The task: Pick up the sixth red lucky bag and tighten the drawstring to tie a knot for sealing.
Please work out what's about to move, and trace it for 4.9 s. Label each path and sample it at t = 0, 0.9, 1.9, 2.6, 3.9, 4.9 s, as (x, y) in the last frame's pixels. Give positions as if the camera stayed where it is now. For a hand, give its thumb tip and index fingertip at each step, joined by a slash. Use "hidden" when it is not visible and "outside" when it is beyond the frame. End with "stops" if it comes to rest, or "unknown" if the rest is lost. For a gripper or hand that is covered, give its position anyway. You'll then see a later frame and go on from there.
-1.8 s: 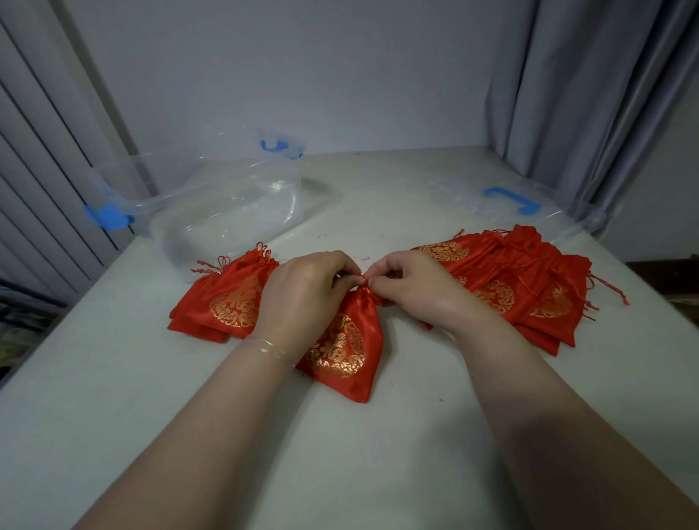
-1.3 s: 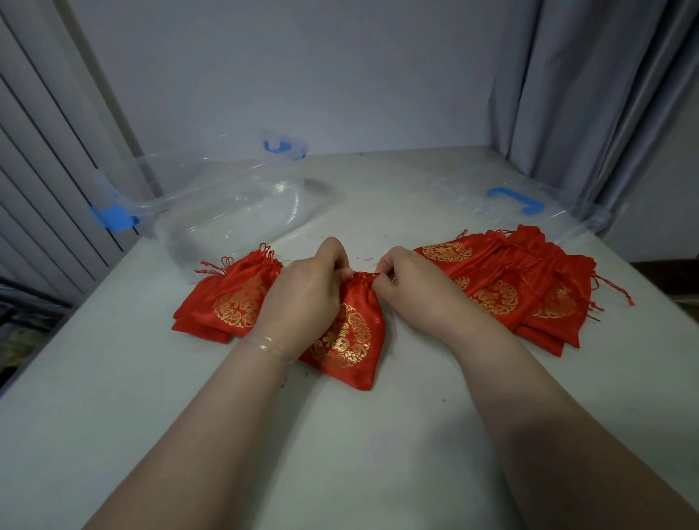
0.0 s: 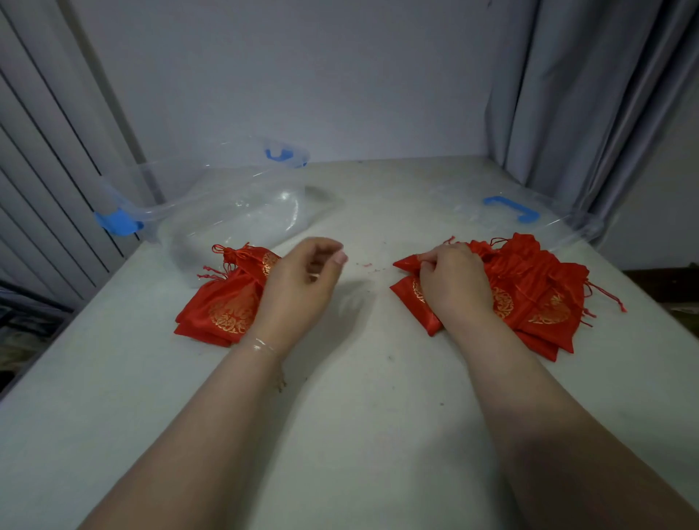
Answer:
red drawstring bag with gold emblem: (426, 262) (357, 311) (363, 289) (354, 328) (356, 323) (360, 333)
left hand: (339, 251)/(342, 248) (351, 272)/(361, 265) (295, 219)/(318, 234) (340, 265)/(352, 276) (344, 274)/(343, 267) (357, 274)/(361, 269)
right hand: (427, 257)/(420, 253) (387, 247)/(379, 249) (392, 246)/(388, 255) (366, 261)/(373, 278) (373, 270)/(379, 284) (366, 276)/(358, 271)

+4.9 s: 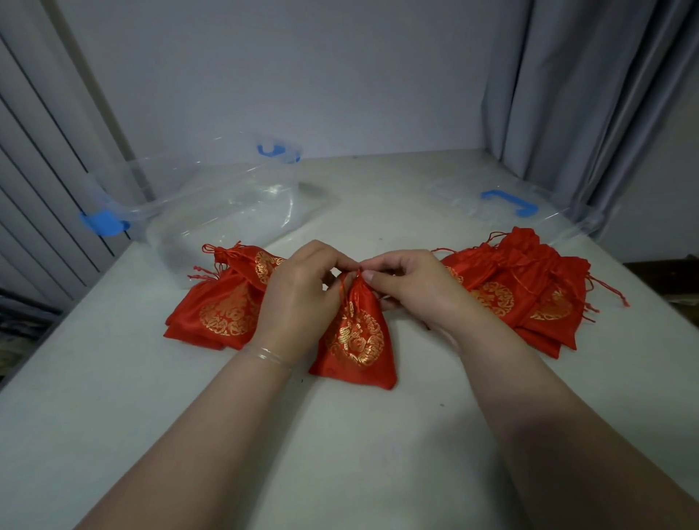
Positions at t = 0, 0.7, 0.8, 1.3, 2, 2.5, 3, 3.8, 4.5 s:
red drawstring bag with gold emblem: (356, 333) (364, 325) (366, 325) (354, 329) (356, 331) (354, 317) (358, 325) stops
left hand: (352, 271)/(357, 266) (359, 277)/(355, 284) (363, 275)/(359, 282) (348, 263)/(348, 269) (355, 270)/(354, 273) (345, 263)/(346, 253) (351, 278)/(352, 265) (355, 266)/(362, 257) (343, 266)/(343, 268)
right hand: (362, 274)/(354, 269) (384, 262)/(384, 265) (385, 265)/(383, 267) (362, 266)/(360, 269) (353, 261)/(354, 243) (355, 256)/(361, 264) (366, 265)/(350, 255) (364, 252)/(361, 258) (367, 273)/(369, 273)

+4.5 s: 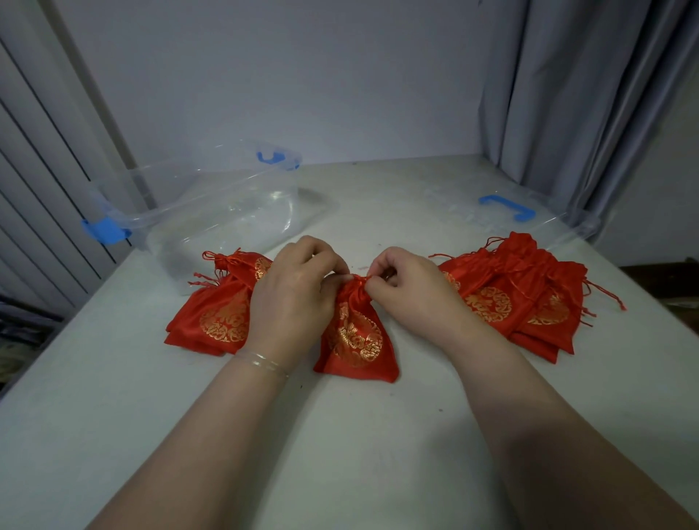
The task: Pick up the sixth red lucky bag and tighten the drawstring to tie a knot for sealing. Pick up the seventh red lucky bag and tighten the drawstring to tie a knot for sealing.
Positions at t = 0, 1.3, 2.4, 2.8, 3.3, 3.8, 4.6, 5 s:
red drawstring bag with gold emblem: (357, 333) (249, 271) stops
red drawstring bag with gold emblem: (452, 280) (418, 295) (351, 312) (354, 305) (365, 296) (357, 324) (338, 341) (339, 339)
left hand: (341, 272)/(341, 275) (300, 246)/(294, 235) (310, 250)/(347, 270) (306, 247)/(325, 279) (288, 235)/(316, 266) (283, 222)/(325, 240) (347, 286)/(352, 285) (353, 275)/(360, 270)
right hand: (366, 279)/(367, 279) (416, 273)/(422, 277) (355, 267)/(353, 277) (388, 237)/(378, 237) (441, 232)/(425, 238) (388, 267)/(394, 276) (364, 246)/(342, 252) (357, 272)/(358, 273)

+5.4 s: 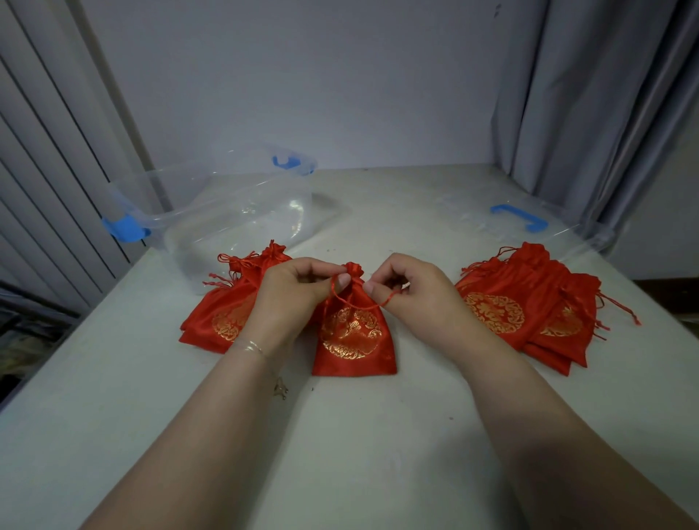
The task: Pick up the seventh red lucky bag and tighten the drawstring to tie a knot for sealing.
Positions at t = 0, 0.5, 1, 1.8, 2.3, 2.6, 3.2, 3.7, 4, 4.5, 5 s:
red drawstring bag with gold emblem: (354, 329) (357, 348) (357, 343) (366, 340) (359, 343) (357, 344) (358, 349) (357, 336) stops
left hand: (350, 280)/(348, 272) (360, 284)/(373, 277) (356, 278)/(367, 277) (360, 282)/(368, 288) (358, 258)/(364, 285) (359, 286)/(359, 284) (369, 288)/(369, 284) (362, 272)/(364, 272) (357, 272)/(361, 273) (354, 277)/(355, 271) (363, 283)/(363, 279)
right hand: (361, 285)/(369, 290) (374, 275)/(362, 267) (377, 288)/(368, 282) (393, 283)/(392, 285) (382, 280)/(378, 281) (365, 282)/(363, 277) (364, 277)/(356, 262) (392, 255)/(386, 260) (392, 248)/(380, 230) (360, 273)/(367, 291) (365, 291)/(378, 307)

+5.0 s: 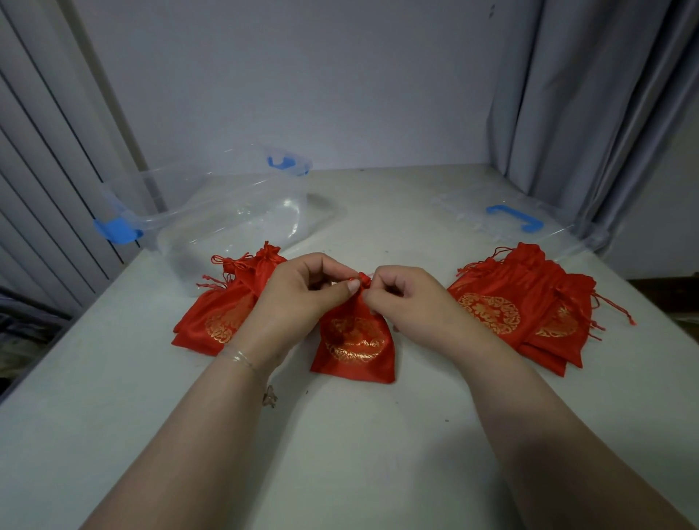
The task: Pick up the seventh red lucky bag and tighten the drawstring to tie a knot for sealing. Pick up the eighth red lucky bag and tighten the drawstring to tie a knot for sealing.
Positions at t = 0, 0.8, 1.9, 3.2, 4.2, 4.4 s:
red drawstring bag with gold emblem: (355, 337) (351, 340) (343, 340) (359, 338) (278, 296) (278, 296)
left hand: (358, 284)/(357, 280) (357, 284)/(356, 276) (360, 279)/(370, 271) (369, 288)/(373, 284) (367, 269)/(381, 282) (364, 270)/(377, 284)
right hand: (360, 292)/(373, 309) (363, 276)/(357, 282) (372, 284)/(362, 279) (386, 268)/(386, 265) (423, 287)/(439, 258) (449, 303)/(444, 269)

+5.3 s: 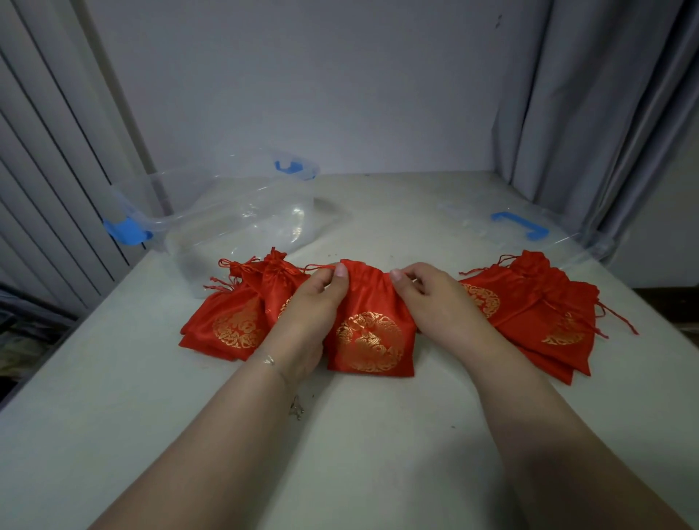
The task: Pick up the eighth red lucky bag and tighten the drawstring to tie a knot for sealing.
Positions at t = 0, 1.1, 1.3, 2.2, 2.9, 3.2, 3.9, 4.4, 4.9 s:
red drawstring bag with gold emblem: (370, 328) (397, 331) (400, 355) (380, 354) (392, 337) (409, 355) (371, 356) (376, 346) (388, 352)
left hand: (347, 262)/(364, 276) (323, 241)/(336, 273) (340, 251)/(351, 283) (366, 291)/(370, 294) (357, 298)/(355, 288) (374, 306)/(364, 291) (349, 279)/(362, 272) (351, 284)/(364, 284) (378, 285)/(376, 291)
right hand: (390, 266)/(391, 280) (409, 297)/(410, 298) (404, 301)/(402, 311) (377, 284)/(357, 271) (370, 306)/(378, 317) (374, 292)/(358, 285) (370, 285)/(363, 277) (392, 289)/(395, 291) (384, 289)/(387, 289)

